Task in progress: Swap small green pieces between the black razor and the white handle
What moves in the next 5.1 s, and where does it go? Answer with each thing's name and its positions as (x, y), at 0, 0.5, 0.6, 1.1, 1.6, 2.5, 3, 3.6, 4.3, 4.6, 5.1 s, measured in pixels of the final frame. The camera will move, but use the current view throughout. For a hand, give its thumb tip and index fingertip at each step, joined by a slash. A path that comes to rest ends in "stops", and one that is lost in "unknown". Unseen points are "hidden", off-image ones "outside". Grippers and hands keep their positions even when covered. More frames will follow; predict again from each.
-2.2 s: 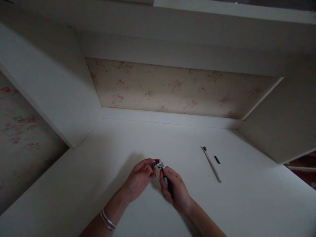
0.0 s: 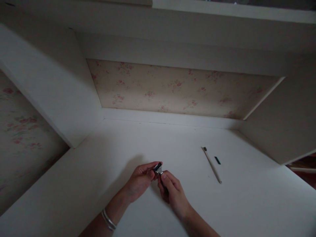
left hand: (154, 173)/(159, 163) (154, 175)/(158, 165) (153, 176)/(158, 166) (154, 177)/(157, 166) (152, 176)/(157, 166) (153, 174)/(158, 164) (153, 177)/(158, 165) (154, 178)/(156, 169) stops

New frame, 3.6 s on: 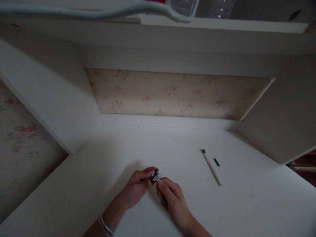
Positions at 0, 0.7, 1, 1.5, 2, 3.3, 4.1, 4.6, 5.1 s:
left hand: (151, 183)/(154, 173) (151, 183)/(154, 173) (150, 183)/(153, 173) (151, 182)/(153, 172) (153, 181)/(154, 170) (147, 175)/(151, 167) (151, 180)/(154, 168) (152, 182)/(155, 169) (151, 185)/(155, 170)
right hand: (159, 180)/(159, 195) (159, 181)/(158, 194) (159, 180)/(158, 193) (159, 180)/(159, 194) (160, 177)/(161, 191) (163, 175)/(159, 189) (159, 178)/(159, 192) (159, 179)/(158, 192) (158, 181)/(157, 193)

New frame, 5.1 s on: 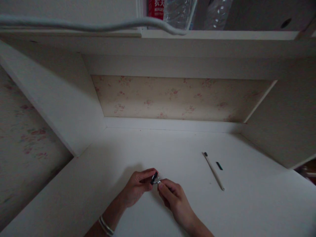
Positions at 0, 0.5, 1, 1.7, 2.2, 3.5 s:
black razor handle with silver neck: (163, 190) (165, 189) (167, 194) (164, 198) (162, 186) (209, 167)
green and black razor cartridge: (155, 178) (155, 178) (154, 182) (153, 178) (154, 171) (201, 155)
left hand: (152, 187)/(156, 172) (155, 189)/(157, 175) (154, 192)/(158, 183) (150, 186)/(153, 173) (152, 174)/(153, 173) (157, 179)/(158, 173)
right hand: (159, 183)/(158, 195) (159, 183)/(162, 196) (161, 184)/(162, 200) (158, 186)/(154, 195) (161, 179)/(154, 181) (206, 166)/(206, 164)

